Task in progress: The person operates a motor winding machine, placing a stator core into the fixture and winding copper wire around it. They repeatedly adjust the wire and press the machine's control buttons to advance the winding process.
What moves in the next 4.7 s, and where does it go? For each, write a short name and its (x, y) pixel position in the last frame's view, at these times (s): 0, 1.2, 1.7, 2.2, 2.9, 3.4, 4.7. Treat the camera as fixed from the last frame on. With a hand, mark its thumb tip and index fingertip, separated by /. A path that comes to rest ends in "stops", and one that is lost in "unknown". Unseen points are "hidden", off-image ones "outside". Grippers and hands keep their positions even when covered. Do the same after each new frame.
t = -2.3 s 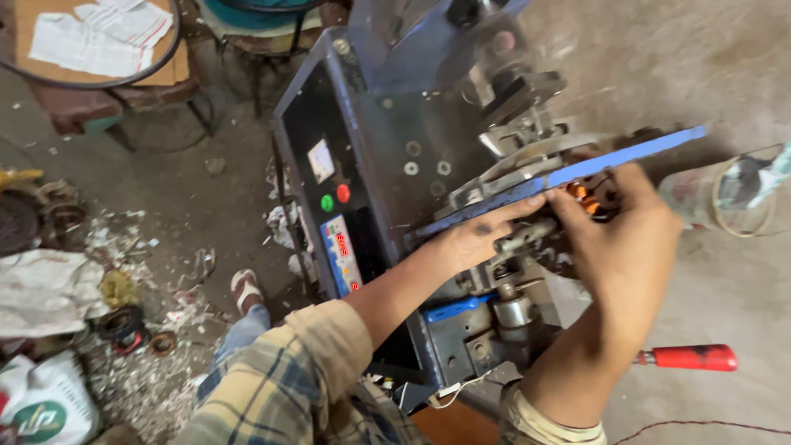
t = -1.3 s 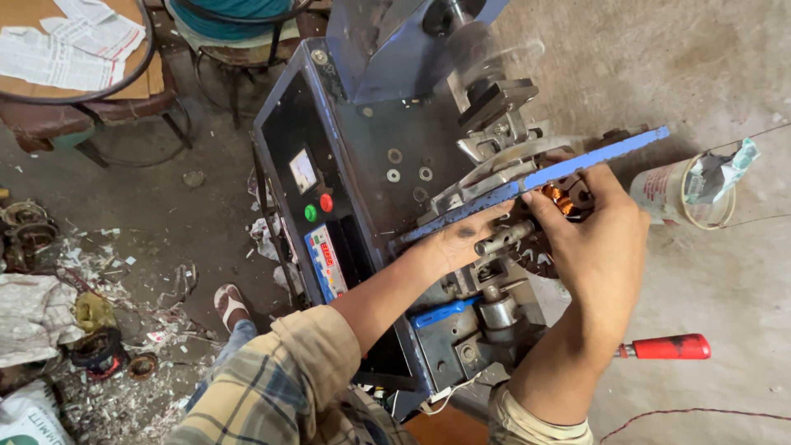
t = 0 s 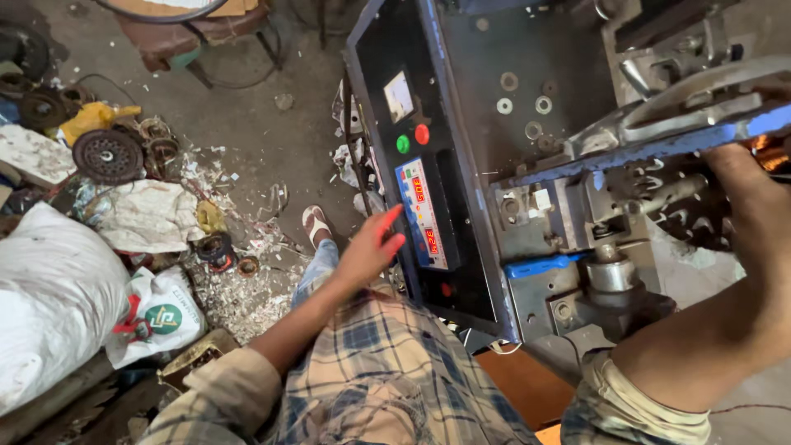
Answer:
left hand: (401, 240)/(398, 204) (397, 204)/(399, 149) (377, 187)/(385, 149) (385, 240)/(390, 190) (403, 280)/(418, 237) (402, 291)/(421, 243) (406, 271)/(408, 213)
right hand: (687, 144)/(734, 113) (715, 140)/(766, 107) (714, 145)/(758, 119) (716, 138)/(750, 130) (712, 147)/(744, 139) (707, 143)/(743, 133) (697, 144)/(744, 123)

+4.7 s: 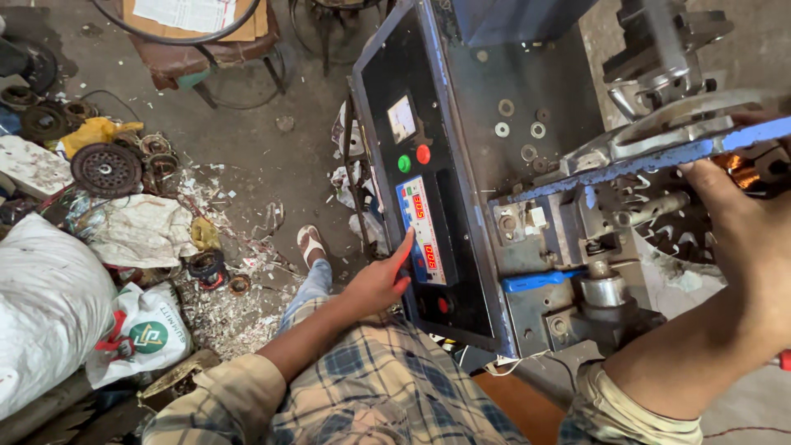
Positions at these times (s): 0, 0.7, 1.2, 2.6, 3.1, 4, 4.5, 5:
stator core with copper windings: (702, 210) (699, 198) (670, 190) (669, 188) (649, 225) (681, 251) (699, 226) (693, 207)
left hand: (405, 283)/(407, 227) (463, 166)/(480, 130) (548, 85)/(571, 81) (653, 223)/(636, 159) (617, 249)/(646, 195) (639, 260)/(690, 179) (653, 170)/(699, 172) (639, 155)/(678, 146)
right hand: (675, 160)/(715, 142) (676, 164)/(729, 137) (659, 164)/(709, 127) (672, 165)/(731, 130) (653, 218)/(729, 200) (700, 238)/(725, 230) (705, 203)/(730, 185) (702, 172)/(721, 150)

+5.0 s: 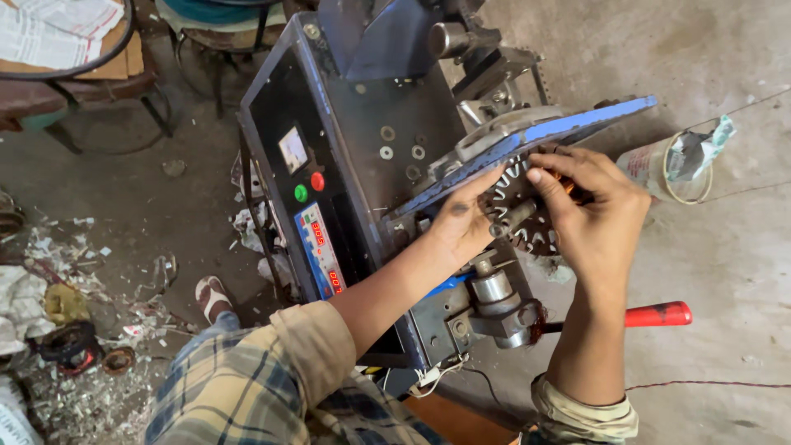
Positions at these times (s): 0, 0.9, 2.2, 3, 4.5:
stator core with copper windings: (538, 204) (561, 201) (513, 223) stops
left hand: (494, 168)/(522, 159) (487, 194)/(537, 164) (597, 185)/(618, 180) (600, 183)/(611, 171) (589, 181)/(607, 173)
right hand: (534, 173)/(543, 155) (555, 166)/(575, 153) (302, 307)/(299, 298) (300, 310)/(298, 297) (302, 319)/(296, 303)

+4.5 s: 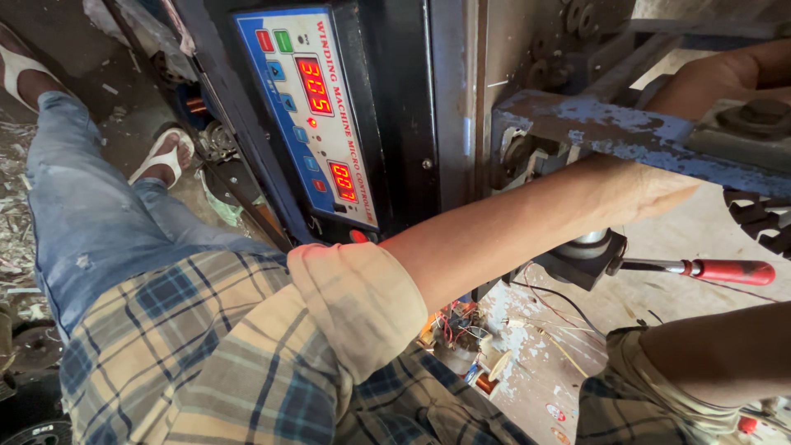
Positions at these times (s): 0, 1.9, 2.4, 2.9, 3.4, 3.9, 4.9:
stator core with copper windings: (764, 216) hidden hidden (768, 198) outside (733, 131) (775, 134)
left hand: outside (252, 46)/(260, 35) (289, 112)/(240, 21) (257, 114)/(242, 24) (588, 190)/(596, 146) (683, 44)/(688, 19) (729, 69)/(745, 39)

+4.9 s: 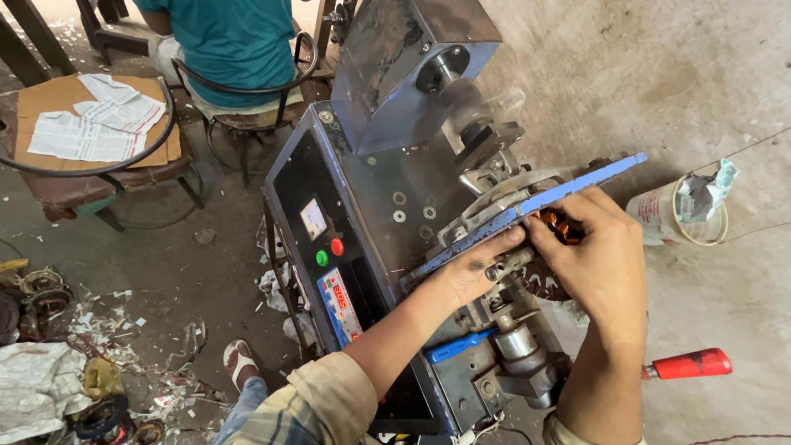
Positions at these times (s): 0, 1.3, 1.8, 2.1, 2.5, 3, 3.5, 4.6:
stator core with copper windings: (548, 250) (555, 249) (553, 249) (551, 249) (546, 251) (546, 251) (536, 250) (525, 248)
left hand: (515, 234)/(528, 221) (525, 236)/(530, 218) (521, 226)/(529, 212) (515, 231)/(520, 213) (517, 230)/(527, 217) (500, 228)/(504, 213) (505, 229)/(517, 210) (503, 227)/(520, 213)

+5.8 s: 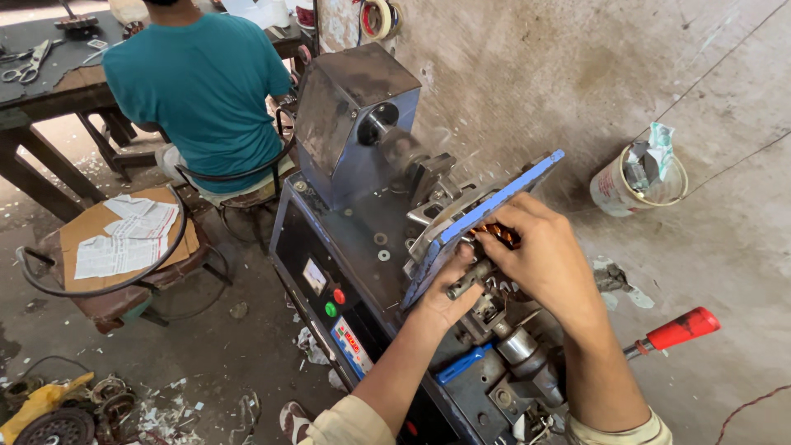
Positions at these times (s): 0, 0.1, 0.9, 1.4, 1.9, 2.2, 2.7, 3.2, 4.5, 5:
left hand: (465, 250)/(484, 224) (463, 246)/(480, 222) (464, 243)/(479, 224) (475, 241)/(488, 225) (471, 247)/(486, 226) (477, 240)/(483, 229) (472, 245)/(485, 227) (477, 244)/(486, 230) (419, 316)/(464, 279) (317, 245)/(333, 242)

